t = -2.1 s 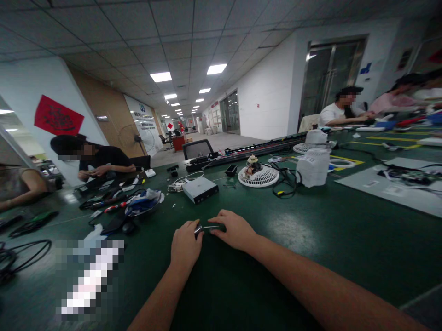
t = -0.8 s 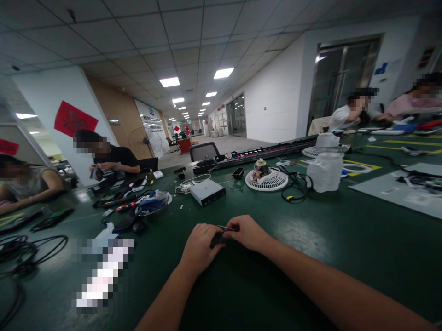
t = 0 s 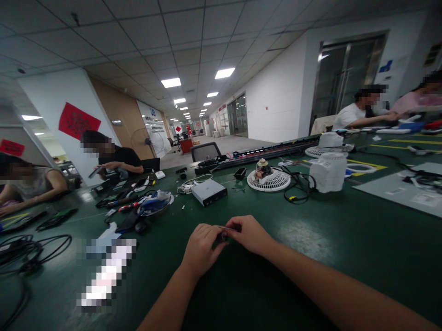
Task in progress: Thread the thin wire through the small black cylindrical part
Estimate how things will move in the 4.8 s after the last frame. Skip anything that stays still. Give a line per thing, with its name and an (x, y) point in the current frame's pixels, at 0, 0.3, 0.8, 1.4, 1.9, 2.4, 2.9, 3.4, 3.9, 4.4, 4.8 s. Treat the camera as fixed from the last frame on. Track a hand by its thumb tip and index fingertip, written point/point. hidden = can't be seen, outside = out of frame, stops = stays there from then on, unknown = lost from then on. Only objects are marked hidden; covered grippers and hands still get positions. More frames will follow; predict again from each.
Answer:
small black cylindrical part: (220, 238) (222, 239) (224, 240) (210, 232) (217, 236) (220, 236) stops
left hand: (226, 243)/(227, 233) (227, 242)/(229, 231) (224, 244)/(230, 236) (212, 234)/(213, 224) (217, 241)/(222, 229) (220, 241)/(223, 227) (222, 243)/(225, 229) (222, 242)/(225, 227) (221, 240)/(224, 228) (220, 241)/(225, 229) (223, 242)/(227, 230)
right hand: (225, 233)/(224, 234) (228, 233)/(225, 233) (226, 239)/(227, 236) (232, 227)/(226, 228) (231, 235)/(225, 236) (233, 230)/(231, 233) (232, 235)/(231, 238) (233, 237)/(231, 240) (228, 239)/(222, 235) (230, 236)/(228, 238) (228, 233)/(228, 234)

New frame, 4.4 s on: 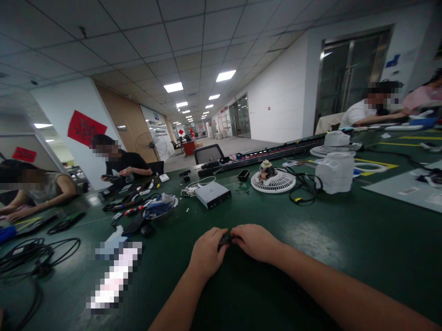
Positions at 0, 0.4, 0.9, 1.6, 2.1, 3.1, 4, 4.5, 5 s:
small black cylindrical part: (225, 239) (226, 239) (225, 239) (215, 237) (226, 241) (211, 231) (227, 237) (227, 239) (226, 235)
thin metal rod with dark handle: (235, 237) (235, 236) (236, 236) (238, 232) (239, 231) (237, 230) stops
left hand: (226, 244)/(230, 233) (228, 245)/(232, 233) (227, 245)/(231, 237) (218, 239)/(216, 226) (228, 248)/(233, 231) (211, 232)/(209, 218) (228, 245)/(230, 222) (229, 244)/(231, 223) (226, 241)/(229, 221)
right hand: (235, 239)/(233, 242) (233, 237)/(233, 237) (233, 237)/(232, 240) (234, 246)/(233, 238) (230, 241)/(235, 240) (230, 234)/(230, 233) (231, 234)/(228, 234) (232, 236)/(232, 236) (228, 236)/(228, 228)

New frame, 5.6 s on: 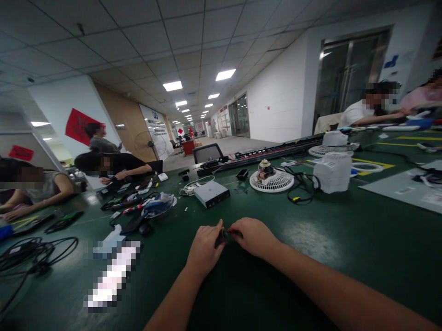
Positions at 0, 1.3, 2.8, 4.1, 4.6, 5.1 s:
left hand: (223, 243)/(225, 221) (225, 246)/(225, 221) (222, 246)/(225, 235) stops
right hand: (234, 234)/(229, 235) (232, 232)/(229, 232) (231, 239)/(228, 239) (233, 240)/(234, 244) (230, 239)/(229, 241) (235, 239)/(237, 243)

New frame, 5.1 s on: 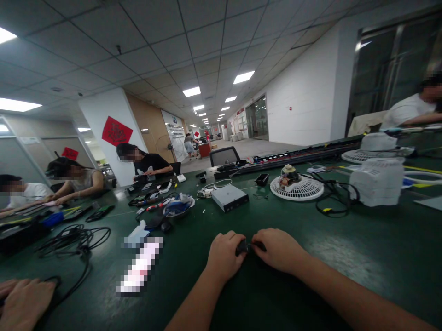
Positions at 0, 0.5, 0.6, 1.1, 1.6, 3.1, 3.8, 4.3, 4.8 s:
thin metal rod with dark handle: (257, 244) (255, 245) (256, 244) (255, 247) (256, 246) (252, 230) (256, 243) stops
right hand: (256, 246)/(257, 251) (251, 247)/(249, 250) (252, 248)/(250, 252) (251, 251)/(247, 254) (252, 255)/(245, 250) (252, 236)/(249, 238) (254, 247)/(249, 248) stops

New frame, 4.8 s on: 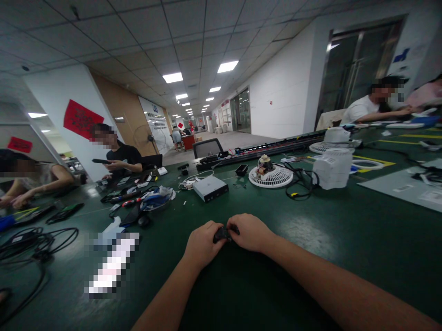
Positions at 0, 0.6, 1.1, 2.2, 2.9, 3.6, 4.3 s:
small black cylindrical part: (220, 234) (212, 230) (220, 234) (218, 233) (219, 233) (218, 232) (214, 226)
left hand: (223, 240)/(224, 231) (216, 232)/(213, 225) (226, 239)/(225, 229) (225, 236)/(223, 228) (226, 238)/(222, 228) (226, 238)/(222, 227) (218, 229)/(218, 222)
right hand: (232, 234)/(229, 234) (232, 243)/(234, 239) (226, 229)/(224, 228) (226, 228)/(221, 228) (225, 230)/(221, 227) (226, 228)/(223, 228) (225, 229)/(223, 224)

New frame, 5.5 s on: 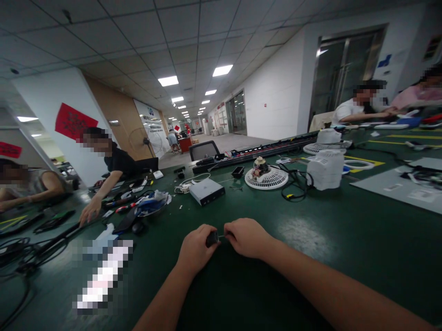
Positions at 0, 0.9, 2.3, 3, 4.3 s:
thin metal rod with dark handle: (225, 235) (227, 238) (229, 234) (228, 238) (228, 223)
right hand: (229, 236)/(227, 238) (227, 248)/(228, 242) (227, 237)/(224, 238) (225, 240)/(226, 244) (222, 229)/(223, 231)

